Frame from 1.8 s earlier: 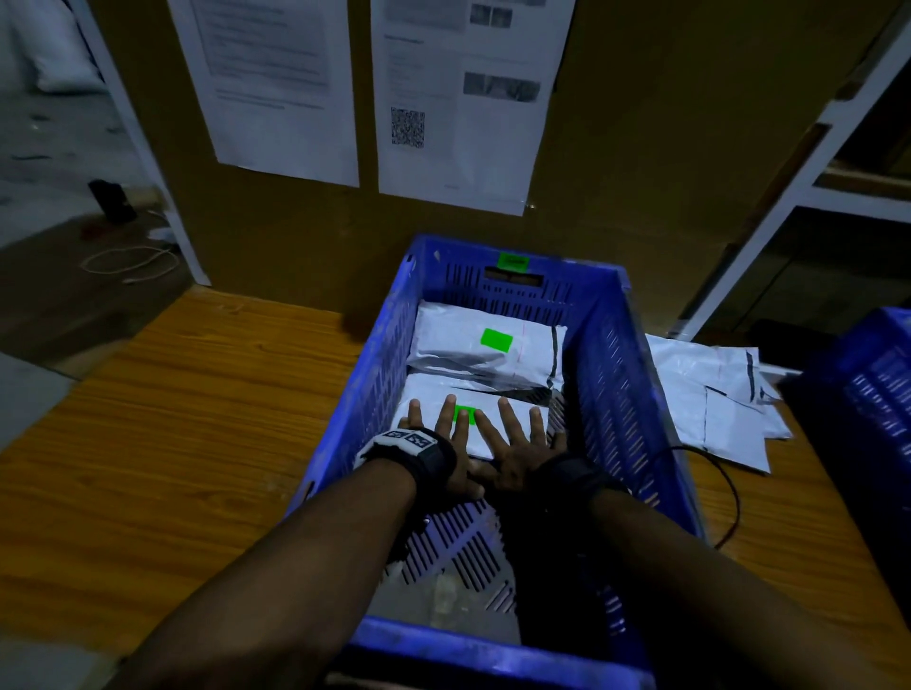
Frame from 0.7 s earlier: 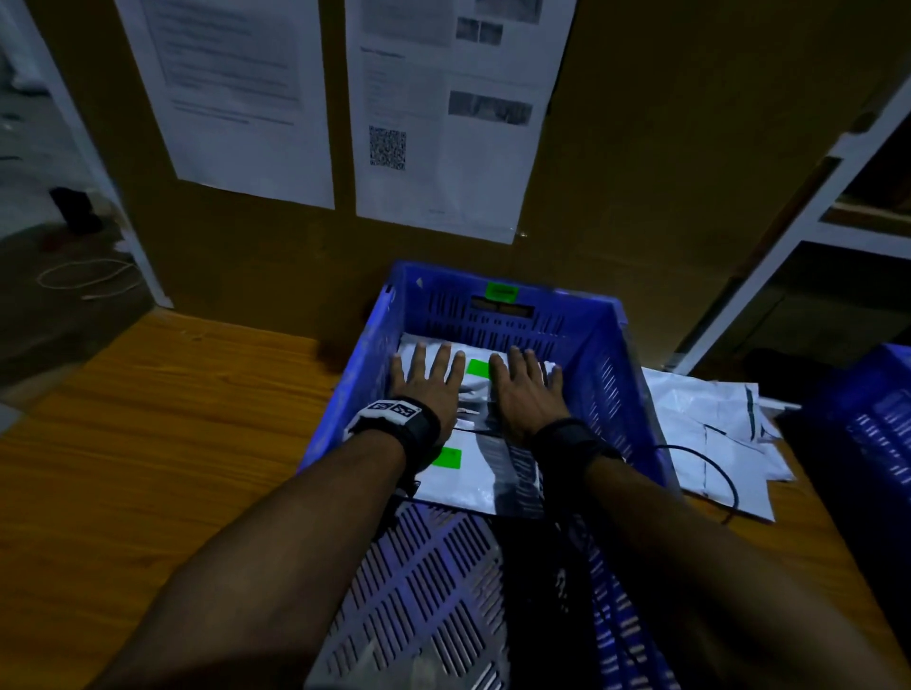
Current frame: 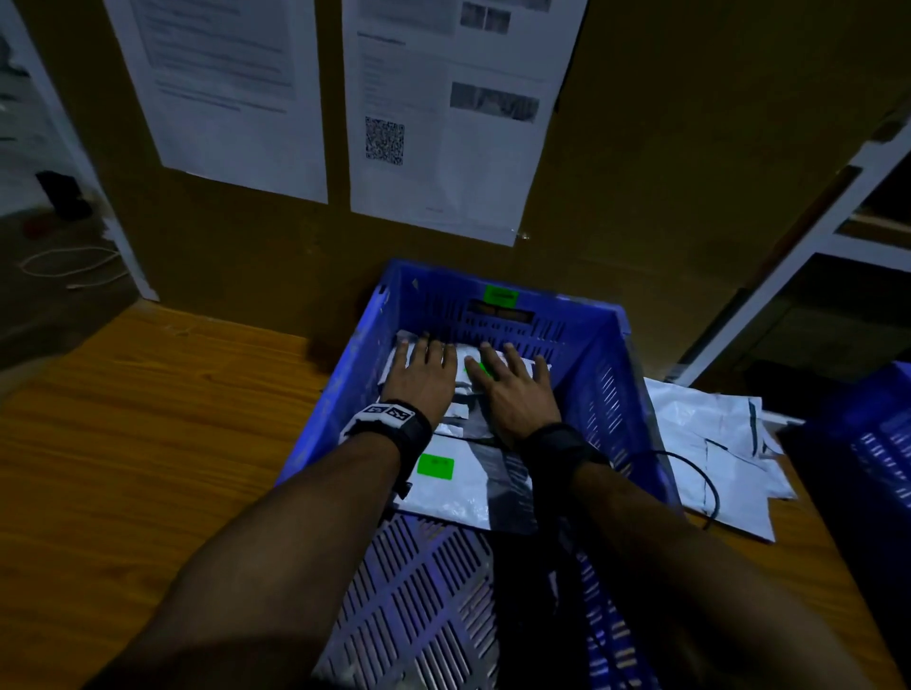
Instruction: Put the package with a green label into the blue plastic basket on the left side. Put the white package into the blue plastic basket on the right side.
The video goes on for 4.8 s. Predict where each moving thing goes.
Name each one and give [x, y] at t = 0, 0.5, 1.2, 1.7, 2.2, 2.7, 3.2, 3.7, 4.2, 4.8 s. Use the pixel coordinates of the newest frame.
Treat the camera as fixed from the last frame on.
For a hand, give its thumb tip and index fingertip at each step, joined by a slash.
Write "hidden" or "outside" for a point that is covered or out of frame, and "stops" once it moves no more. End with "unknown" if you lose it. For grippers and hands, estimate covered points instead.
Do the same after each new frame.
white package with QR label: [726, 487] [726, 487] [726, 487] [726, 487] [726, 487] [726, 487] [710, 484] [724, 490] [743, 575] [748, 586]
left hand: [439, 374]/[447, 339] [445, 411]/[456, 353] [449, 408]/[461, 343] [486, 356]/[496, 298] [752, 385]/[750, 317] [789, 452]/[782, 386] [677, 488]/[680, 427] [698, 493]/[689, 462] [700, 608]/[711, 526] [704, 625]/[724, 551]
right hand: [488, 392]/[470, 355] [459, 412]/[480, 365] [448, 422]/[479, 365] [501, 362]/[507, 316] [758, 393]/[748, 381] [764, 492]/[757, 465] [730, 487]/[724, 435] [742, 506]/[736, 463] [750, 617]/[741, 553] [743, 639]/[748, 564]

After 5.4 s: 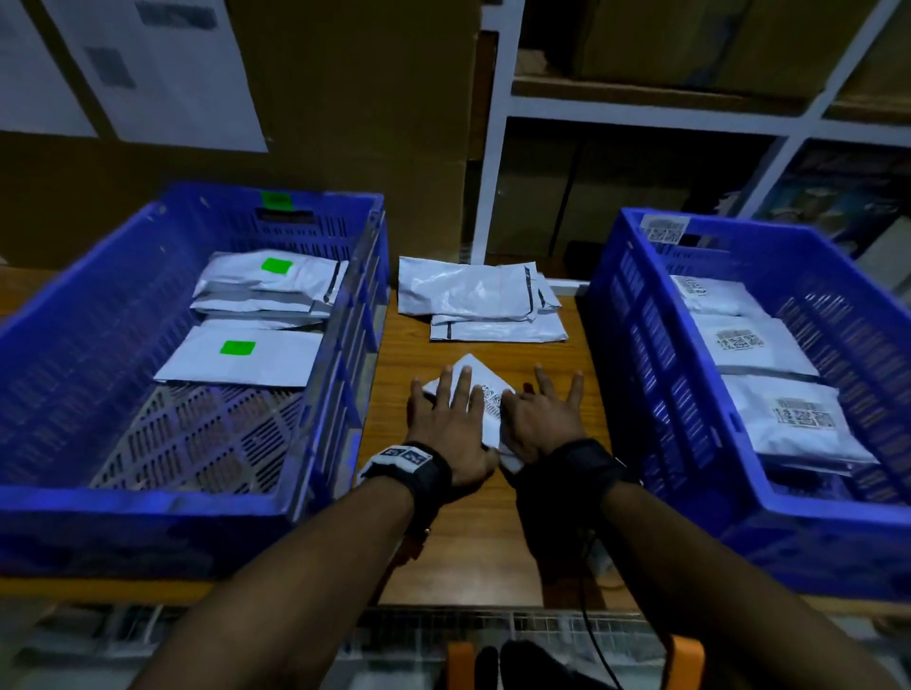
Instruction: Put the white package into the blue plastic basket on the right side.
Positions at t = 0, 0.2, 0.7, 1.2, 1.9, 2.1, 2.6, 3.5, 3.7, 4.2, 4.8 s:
white package with QR label: [481, 408] [481, 446] [473, 442] [467, 435] [502, 216] [573, 202] [862, 221] [881, 237] [870, 234] [828, 332] [803, 406]
left hand: [506, 441]/[477, 382] [521, 466]/[476, 400] [507, 459]/[474, 400] [455, 425]/[455, 388] [546, 211]/[492, 193] [562, 207]/[567, 181] [777, 229]/[861, 172] [803, 293]/[860, 160] [799, 243]/[833, 162] [796, 315]/[783, 255] [760, 407]/[752, 338]
right hand: [507, 420]/[509, 407] [509, 433]/[516, 429] [501, 459]/[494, 415] [475, 440]/[486, 425] [516, 272]/[515, 239] [569, 263]/[551, 222] [824, 218]/[833, 154] [897, 220]/[892, 216] [893, 218]/[886, 204] [817, 329]/[790, 273] [785, 437]/[763, 353]

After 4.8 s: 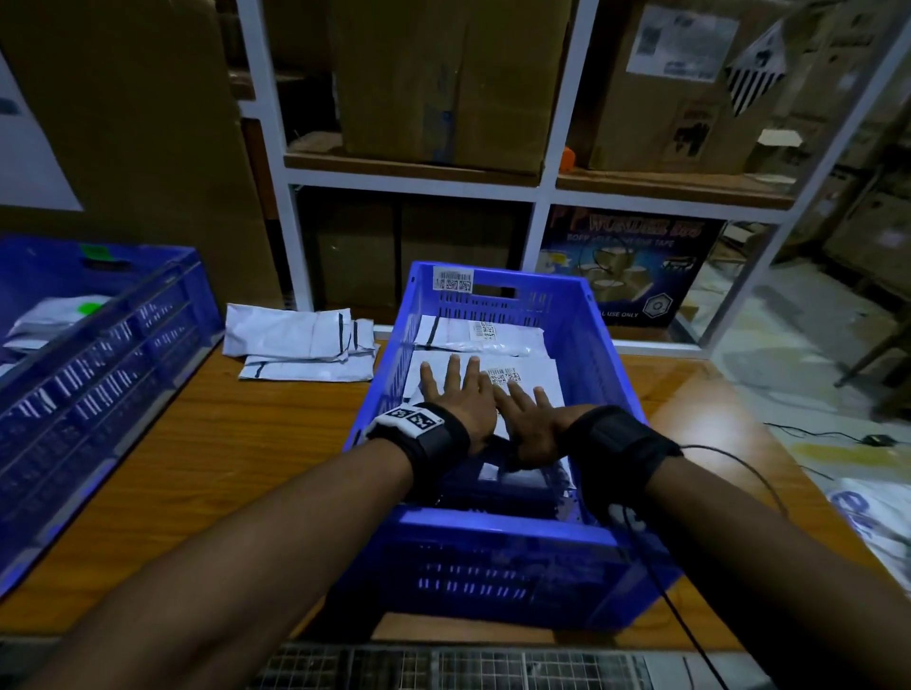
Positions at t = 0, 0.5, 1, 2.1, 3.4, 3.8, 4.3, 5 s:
white package with QR label: [495, 431] [484, 446] [483, 440] [481, 444] [476, 431] stops
left hand: [474, 434]/[479, 372] [475, 460]/[479, 390] [482, 466]/[477, 396] [494, 485]/[472, 409] [461, 488]/[471, 378] [481, 438]/[472, 346] [456, 309]/[444, 254] [239, 296]/[246, 259]
right hand: [492, 463]/[494, 386] [483, 471]/[486, 392] [470, 481]/[486, 402] [473, 493]/[484, 415] [515, 485]/[501, 397] [506, 395]/[510, 358] [456, 290]/[475, 279] [246, 271]/[279, 267]

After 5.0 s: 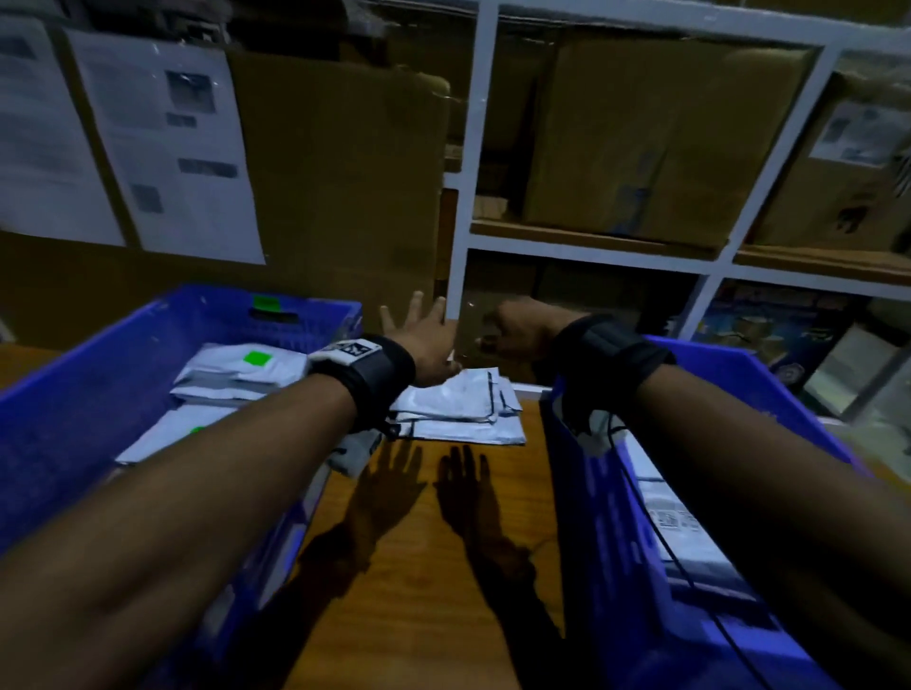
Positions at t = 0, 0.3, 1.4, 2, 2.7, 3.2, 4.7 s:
white package with black stripe and QR label: [448, 396] [448, 396] [437, 382] [444, 357] [444, 311] [556, 340] [775, 426]
left hand: [457, 364]/[452, 325] [434, 393]/[427, 352] [422, 406]/[427, 356] [413, 359]/[424, 340] [409, 318]/[428, 279] [530, 361]/[566, 304] [782, 398]/[799, 416]
right hand: [477, 342]/[494, 336] [446, 382]/[458, 367] [460, 398]/[460, 370] [475, 384]/[477, 354] [486, 359]/[504, 281] [609, 393]/[617, 332] [834, 412]/[814, 340]

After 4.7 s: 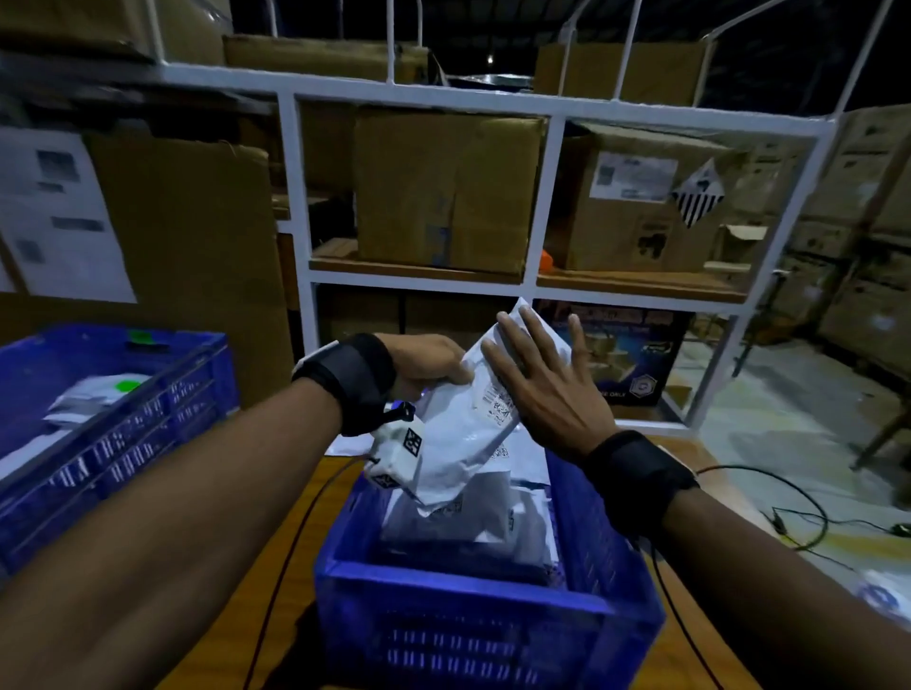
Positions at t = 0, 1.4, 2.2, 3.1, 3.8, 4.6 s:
white package with QR label: [453, 512] [453, 512] [453, 512] [453, 512] [453, 512] [458, 490]
left hand: [468, 385]/[480, 398] [459, 415]/[463, 389] [464, 427]/[469, 396] [485, 462]/[482, 438] [480, 460]/[476, 433] [449, 501]/[448, 445]
right hand: [529, 397]/[494, 338] [512, 419]/[512, 396] [496, 432]/[498, 417] [486, 460]/[495, 440] [476, 458]/[494, 452] [479, 513]/[483, 500]

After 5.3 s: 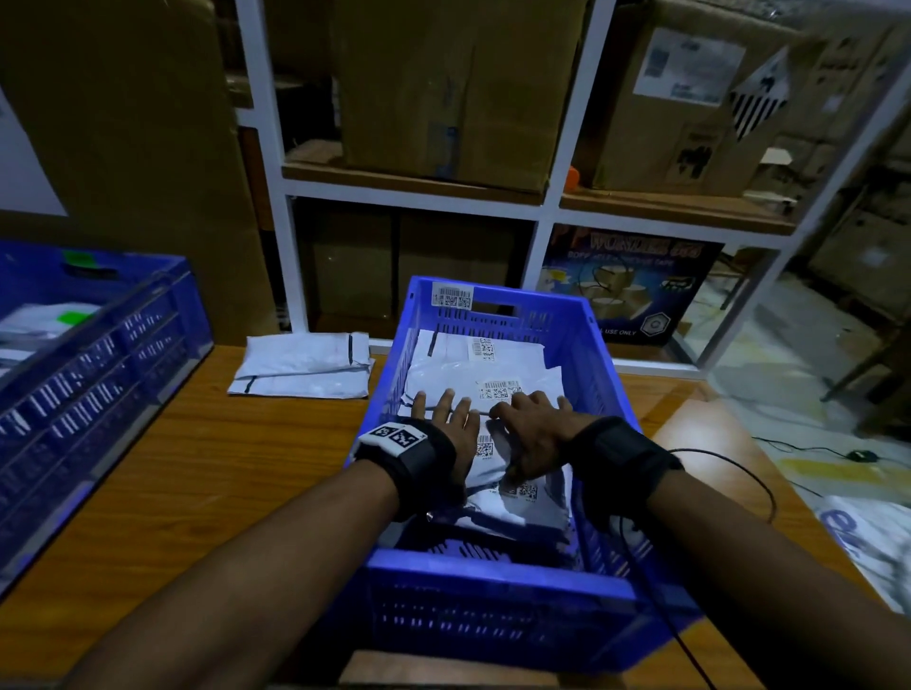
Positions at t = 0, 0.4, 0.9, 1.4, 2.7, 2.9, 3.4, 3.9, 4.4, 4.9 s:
white package with QR label: [481, 450] [489, 460] [493, 461] [493, 466] [492, 456] [490, 456] [500, 459] stops
left hand: [464, 499]/[468, 406] [485, 512]/[477, 412] [489, 489]/[483, 411] [493, 514]/[488, 416] [477, 464]/[477, 395] [457, 504]/[470, 406] [467, 495]/[479, 418] [494, 511]/[494, 417] [489, 509]/[499, 420] [496, 530]/[502, 419]
right hand: [501, 489]/[495, 417] [507, 526]/[500, 415] [495, 492]/[509, 424] [488, 521]/[508, 432] [522, 503]/[514, 422] [507, 504]/[517, 440] [535, 504]/[530, 449] [514, 510]/[515, 409] [505, 505]/[524, 421] [508, 489]/[530, 431]

